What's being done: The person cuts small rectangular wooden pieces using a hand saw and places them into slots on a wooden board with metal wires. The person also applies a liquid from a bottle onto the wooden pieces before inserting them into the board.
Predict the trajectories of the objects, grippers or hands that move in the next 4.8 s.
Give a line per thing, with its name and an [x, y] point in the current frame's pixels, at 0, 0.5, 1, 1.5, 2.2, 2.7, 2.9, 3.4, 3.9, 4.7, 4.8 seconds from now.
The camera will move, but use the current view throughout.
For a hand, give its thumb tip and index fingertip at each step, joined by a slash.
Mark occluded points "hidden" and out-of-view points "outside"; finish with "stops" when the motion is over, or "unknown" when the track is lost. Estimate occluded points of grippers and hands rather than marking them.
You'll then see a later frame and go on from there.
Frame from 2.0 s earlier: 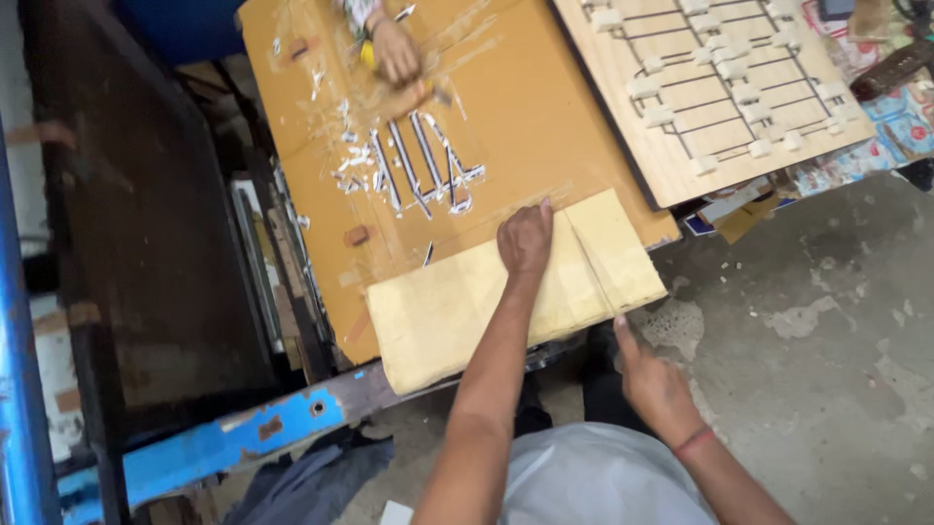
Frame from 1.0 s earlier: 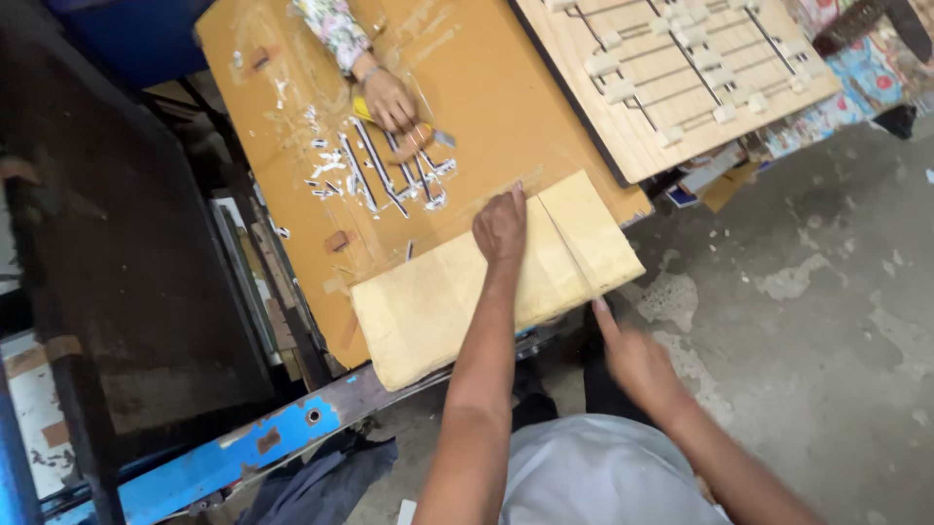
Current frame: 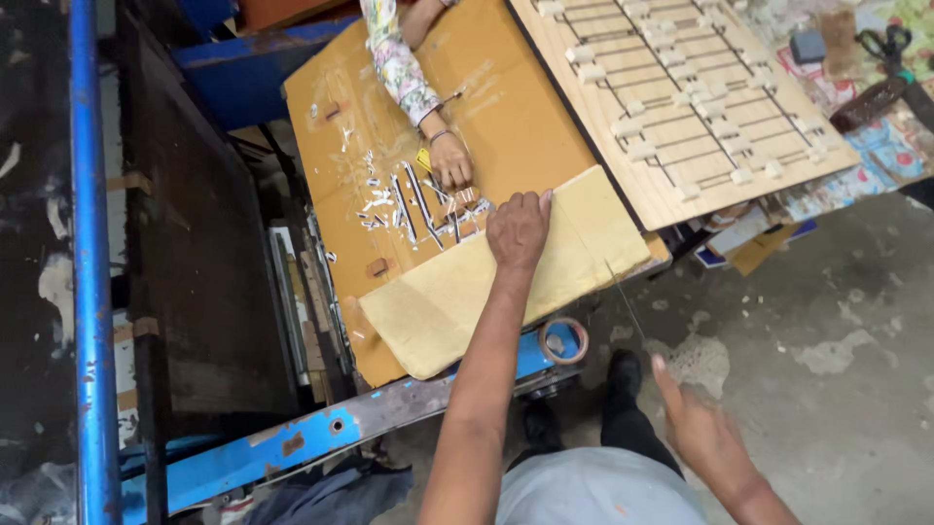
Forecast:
dark hacksaw blade: [629, 309] [580, 200] [574, 215] [584, 235] [584, 258] [592, 269] [644, 330] [684, 238] [553, 357] [560, 459] [545, 420]
large pale yellow sheet: [504, 273] [479, 263] [471, 263] [480, 263] [474, 257] [475, 250] [471, 281] [526, 382] outside [537, 516] [527, 477]
pale yellow rectangular slab: hidden hidden hidden hidden hidden hidden hidden [384, 342] outside outside outside
left hand: [547, 194]/[530, 208] [570, 238]/[555, 216] [570, 238]/[545, 221] [570, 244]/[552, 224] [603, 234]/[578, 216] [597, 221]/[570, 208] [588, 239]/[561, 227] [362, 483]/[318, 405] outside outside outside
right hand: [670, 403]/[651, 350] [617, 311]/[612, 266] [612, 300]/[601, 248] [612, 305]/[602, 259] [611, 329]/[597, 284] [656, 366]/[637, 324] [670, 391]/[674, 348] [655, 335]/[647, 323] [566, 405]/[533, 393] [568, 399]/[553, 402] [575, 370]/[560, 373]

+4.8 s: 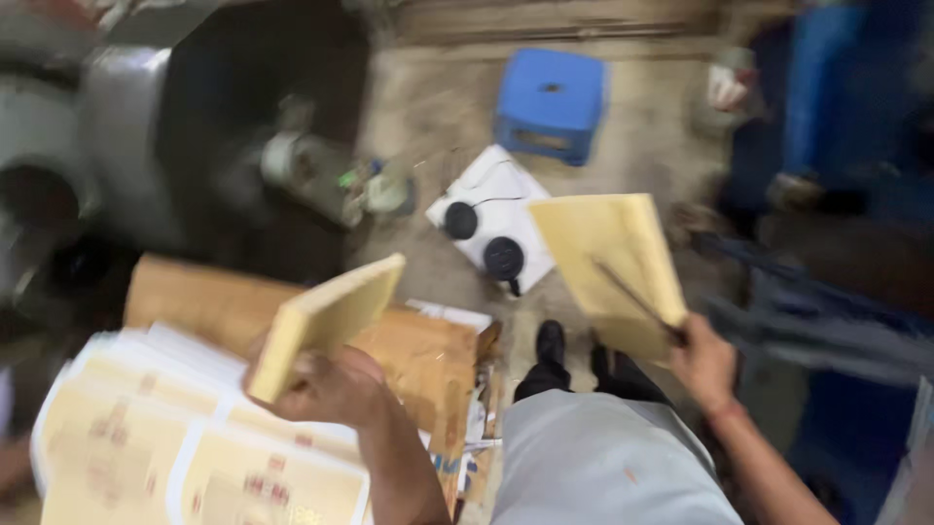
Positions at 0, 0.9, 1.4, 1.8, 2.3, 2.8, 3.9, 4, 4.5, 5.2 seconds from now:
dark hacksaw blade: [636, 299] [507, 261] [602, 277] [722, 346] [808, 505] outside outside outside outside [913, 501]
large pale yellow sheet: [613, 270] [470, 319] [466, 308] [466, 308] hidden hidden hidden hidden hidden hidden
pale yellow rectangular slab: [327, 321] [491, 485] [597, 347] [646, 336] [861, 401] [903, 465] [912, 467] [904, 461] [919, 468] [914, 473]
left hand: [311, 355]/[285, 351] [496, 478]/[491, 444] [576, 336]/[567, 307] [668, 295]/[687, 269] [817, 418]/[926, 399] [873, 507]/outside [864, 498]/[932, 503] [865, 498]/[933, 503] [882, 499]/outside [877, 497]/[929, 504]
right hand: [680, 353]/[684, 338] [524, 314]/[531, 309] [629, 350]/[627, 338] [724, 400]/[739, 396] [741, 490]/[752, 500] outside outside outside [753, 519]/outside [789, 494]/[858, 508]

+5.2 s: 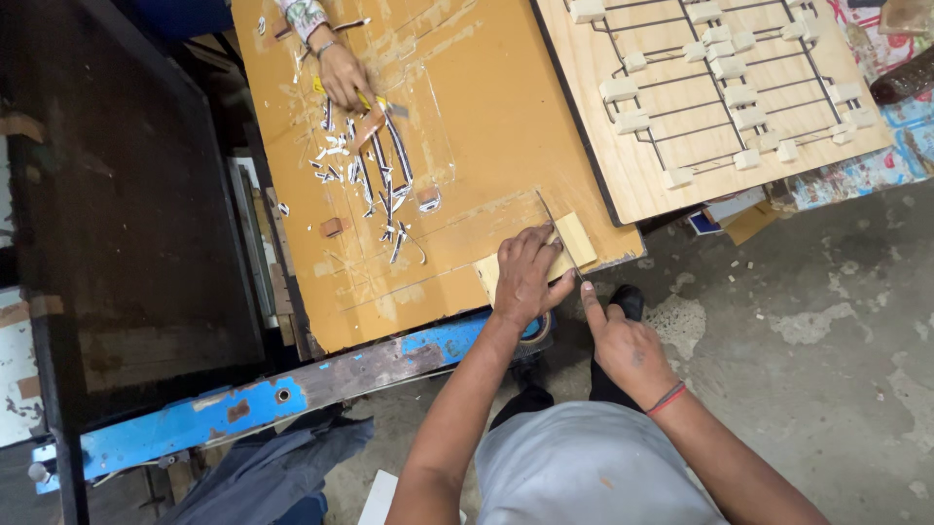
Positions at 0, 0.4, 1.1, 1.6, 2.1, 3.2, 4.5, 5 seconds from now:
dark hacksaw blade: [562, 242] [555, 228] [545, 206] [570, 243] [542, 202] [576, 248] [587, 245] [588, 241]
pale yellow rectangular slab: [534, 260] [532, 255] [531, 258] [538, 259] [531, 259] [527, 279] [454, 220] [454, 220]
left hand: [569, 275]/[556, 244] [573, 276]/[557, 247] [569, 277]/[558, 248] [569, 279]/[558, 247] [570, 282]/[560, 248] [569, 280]/[560, 244] [585, 264]/[583, 248] [576, 264]/[562, 240]
right hand: [603, 331]/[587, 281] [595, 316]/[580, 270] [589, 298]/[577, 256] [599, 308]/[584, 265] [587, 294]/[575, 256] [617, 326]/[599, 279] [631, 338]/[613, 290] [628, 331]/[615, 286]

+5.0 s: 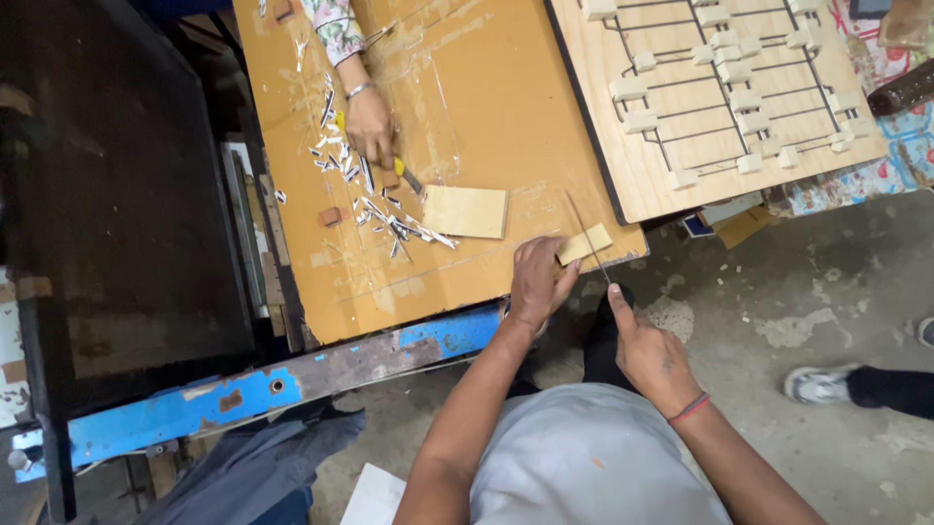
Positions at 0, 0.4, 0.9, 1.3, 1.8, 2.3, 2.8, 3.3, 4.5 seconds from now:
dark hacksaw blade: [590, 242] [583, 241] [581, 243] [575, 234] [588, 248] [560, 236] [567, 220] [591, 227] [584, 236]
small pale yellow strip: [578, 246] [578, 246] [576, 248] [578, 252] [593, 260] [574, 258] [571, 245] stops
left hand: [577, 264]/[565, 240] [577, 267]/[559, 234] [579, 262]/[577, 248] [580, 268]/[579, 252] [589, 274]/[587, 261] [585, 272]/[580, 260] [581, 271]/[575, 257] [595, 253]/[585, 242] [591, 252]/[584, 243]
right hand: [625, 332]/[614, 288] [628, 329]/[613, 284] [624, 331]/[610, 288] [626, 324]/[607, 278] [622, 325]/[602, 281] [632, 321]/[608, 281] [619, 318]/[599, 280] [636, 311]/[623, 273] [628, 308]/[608, 263]

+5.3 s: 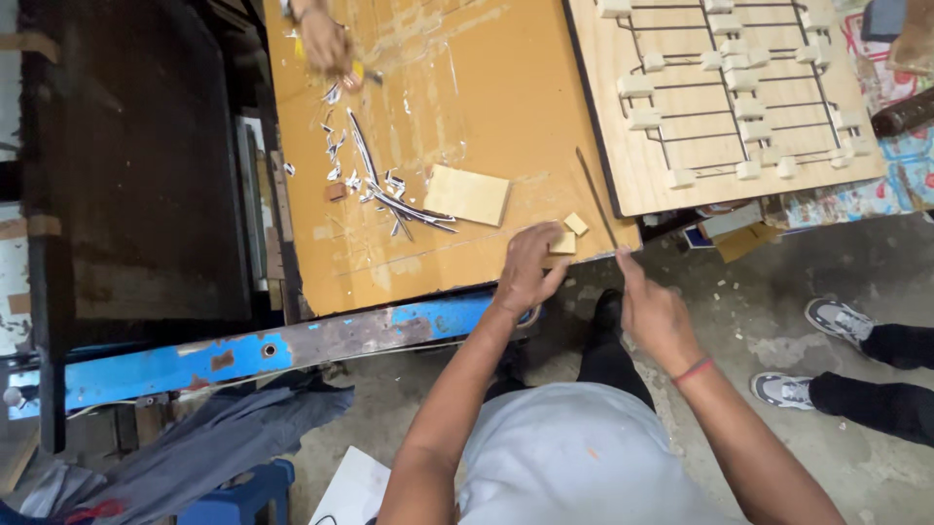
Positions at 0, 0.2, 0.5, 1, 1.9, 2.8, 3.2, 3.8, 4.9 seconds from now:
dark hacksaw blade: [598, 201] [566, 223] [559, 224] [561, 229] [553, 217] [565, 244] [569, 200] [794, 345] [852, 426]
tiny pale yellow block: [576, 225] [576, 225] [576, 225] [576, 225] [576, 225] [576, 225] [576, 225] [766, 285] hidden
tiny pale yellow block: hidden hidden hidden hidden hidden [582, 257] [570, 250] [737, 301] hidden
left hand: [569, 264]/[559, 234] [571, 259]/[562, 250] [567, 258]/[559, 251] [567, 256]/[562, 248] [567, 253]/[561, 248] [562, 246]/[554, 243] [586, 260]/[544, 213] [753, 291]/[758, 267] [668, 402]/[663, 398]
right hand: [615, 295]/[609, 255] [608, 299]/[598, 260] [603, 306]/[592, 267] [606, 317]/[587, 271] [608, 304]/[588, 265] [601, 306]/[575, 261] [617, 301]/[611, 263] [775, 434]/[795, 405] [819, 470]/[846, 456]

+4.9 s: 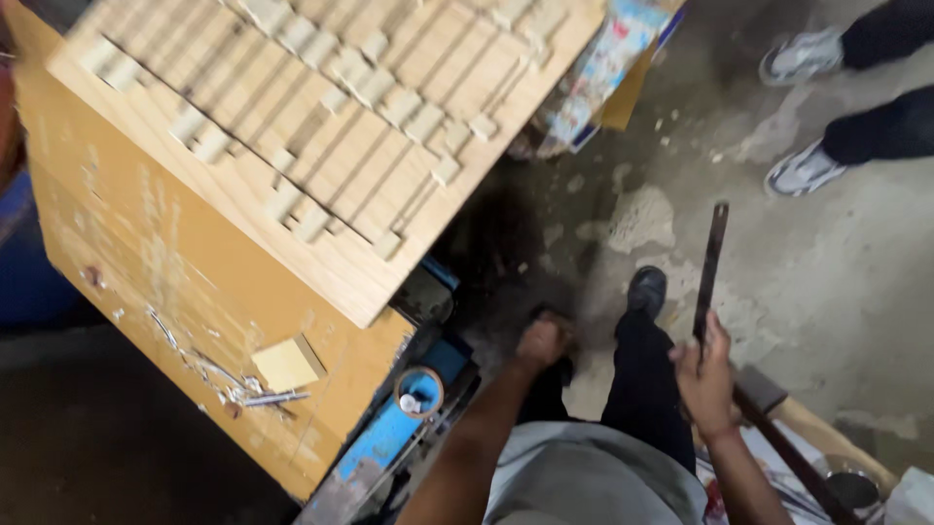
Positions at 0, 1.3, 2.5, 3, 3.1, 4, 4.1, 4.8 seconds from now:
dark hacksaw blade: [711, 274] [612, 284] [717, 261] [688, 255] [649, 272] [359, 375] stops
pale yellow rectangular slab: [287, 363] [287, 363] [287, 363] [287, 363] [287, 363] [365, 378] stops
left hand: [561, 327]/[559, 322] [540, 311]/[537, 307] [577, 76]/[574, 45] [371, 408]/[347, 401] [321, 418]/[280, 399] [384, 404]/[352, 384] stops
right hand: [692, 339]/[715, 310] [626, 323]/[630, 299] [692, 294]/[707, 265] [663, 299]/[666, 265] [650, 316]/[654, 282] [449, 434]/[411, 409] [443, 430]/[405, 404] [445, 433]/[400, 405]

